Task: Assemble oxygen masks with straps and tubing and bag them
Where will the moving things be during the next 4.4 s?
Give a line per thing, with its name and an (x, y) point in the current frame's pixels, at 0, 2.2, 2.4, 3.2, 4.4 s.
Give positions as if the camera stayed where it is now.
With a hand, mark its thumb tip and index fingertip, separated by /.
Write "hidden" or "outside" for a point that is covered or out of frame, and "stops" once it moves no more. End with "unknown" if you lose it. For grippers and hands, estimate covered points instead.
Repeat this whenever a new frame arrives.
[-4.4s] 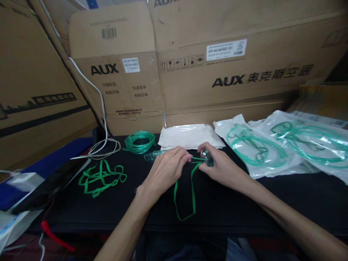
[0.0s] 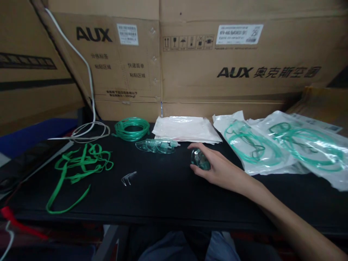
clear green oxygen mask: (200, 159) (201, 160) (201, 160) (207, 170) (206, 168)
metal nose clip: (195, 154) (195, 156) (196, 156) (201, 162) (199, 165)
right hand: (192, 167)/(187, 150) (191, 166)/(187, 149) (191, 166)/(187, 149) (197, 174)/(203, 157) (199, 171)/(201, 161)

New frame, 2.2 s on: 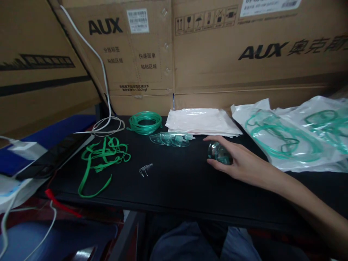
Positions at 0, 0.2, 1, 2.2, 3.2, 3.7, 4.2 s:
clear green oxygen mask: (219, 153) (219, 153) (227, 164) (227, 161) (230, 165) stops
metal nose clip: (213, 149) (213, 149) (220, 155) (218, 159) (220, 160) (224, 159) (222, 157)
right hand: (208, 160)/(203, 141) (208, 159)/(203, 141) (217, 167)/(222, 150) (219, 164)/(221, 154) (223, 162)/(224, 154) (228, 160)/(228, 152) (226, 162)/(222, 157)

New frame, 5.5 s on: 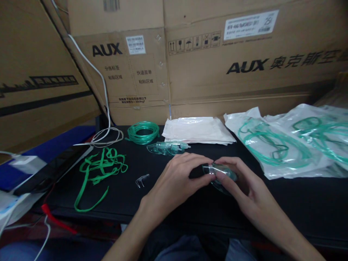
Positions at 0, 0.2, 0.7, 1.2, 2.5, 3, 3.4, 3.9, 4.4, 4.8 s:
clear green oxygen mask: (221, 175) (220, 173) (222, 176) (217, 179) (220, 179) (187, 135) (175, 143) (173, 147) (175, 144) (171, 145)
metal nose clip: (210, 169) (208, 167) (209, 169) (190, 169) (143, 180) stops
left hand: (214, 178)/(215, 164) (211, 173)/(212, 162) (212, 177)/(215, 165) (190, 175)/(194, 167) (144, 187)/(146, 172) (172, 145)/(174, 139) (170, 149)/(172, 143) (170, 149)/(170, 142) (171, 145)/(172, 140) (171, 130)/(172, 141)
right hand: (218, 173)/(216, 166) (216, 177)/(214, 164) (218, 174)/(214, 167) (213, 177)/(209, 171) (214, 177)/(208, 169) (192, 140)/(190, 133) (186, 146)/(185, 139) (183, 153)/(177, 144) (190, 143)/(186, 131) (261, 121)/(267, 119)

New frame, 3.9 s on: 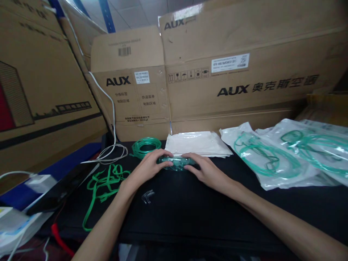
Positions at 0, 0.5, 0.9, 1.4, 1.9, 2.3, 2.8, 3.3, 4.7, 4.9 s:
white and clear packaging bag: (260, 154) (260, 154) (260, 154) (261, 157) (258, 149) (224, 128) (190, 117) (191, 118) (184, 124) (180, 125)
clear oxygen mask with green strap: (247, 143) (247, 143) (247, 143) (246, 144) (244, 134) (216, 119) (183, 108) (185, 112) (187, 130) (188, 130)
coiled green oxygen tubing: (269, 159) (269, 159) (269, 159) (270, 163) (268, 156) (230, 135) (199, 125) (202, 128) (211, 143) (216, 142)
left hand: (174, 164)/(173, 157) (174, 160)/(175, 155) (175, 147)/(176, 156) (252, 160)/(253, 171) (244, 150)/(244, 160) (215, 125)/(217, 130) (180, 122)/(183, 125) (183, 124)/(189, 128) (167, 129)/(173, 130) (165, 131)/(170, 132)
right hand: (185, 167)/(180, 159) (192, 158)/(187, 146) (252, 135)/(258, 133) (257, 140)/(259, 143) (258, 131)/(257, 136) (242, 107)/(240, 110) (219, 131)/(218, 136) (218, 133)/(214, 130) (218, 134)/(221, 146) (224, 130)/(228, 143)

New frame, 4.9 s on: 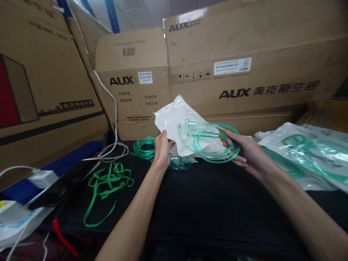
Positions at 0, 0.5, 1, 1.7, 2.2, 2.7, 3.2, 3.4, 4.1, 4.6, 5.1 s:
white and clear packaging bag: (182, 125) (173, 123) (189, 141) (197, 142) stops
clear oxygen mask with green strap: (190, 131) (215, 132) (223, 129) (230, 128) (214, 159) (200, 186) (197, 185) (195, 183) (199, 183) stops
coiled green oxygen tubing: (216, 143) (247, 134) (263, 132) (269, 135) (253, 173) (240, 206) (233, 205) (231, 207) (227, 213) (227, 217) (226, 217)
left hand: (166, 131)/(171, 132) (169, 133)/(171, 132) (186, 136)/(186, 142) (173, 140)/(172, 137) (187, 149)/(185, 145) (202, 149)/(199, 144) (212, 151)/(210, 146) (217, 145)/(221, 135) (206, 185)/(207, 181) (208, 187)/(208, 185) (208, 185)/(208, 186)
right hand: (225, 132)/(228, 144) (259, 119)/(271, 134) (282, 117)/(294, 128) (285, 116)/(297, 134) unknown

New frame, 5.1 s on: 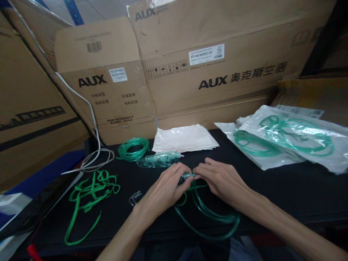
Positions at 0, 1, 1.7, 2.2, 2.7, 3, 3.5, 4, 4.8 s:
clear oxygen mask with green strap: (184, 178) (184, 176) (169, 174) stops
coiled green oxygen tubing: (213, 205) (213, 203) (216, 198) (217, 199) (218, 196) (218, 193) (218, 189) (219, 186) (223, 200)
left hand: (193, 179)/(193, 179) (191, 177)/(190, 174) (177, 172)/(180, 171) (188, 235)/(199, 224) unknown
right hand: (202, 174)/(198, 180) (200, 172)/(199, 178) (201, 168)/(200, 166) (206, 169)/(200, 166) (209, 168)/(205, 169) (210, 165)/(205, 166) (211, 161)/(204, 160) (217, 161)/(202, 155) (209, 174)/(200, 162)

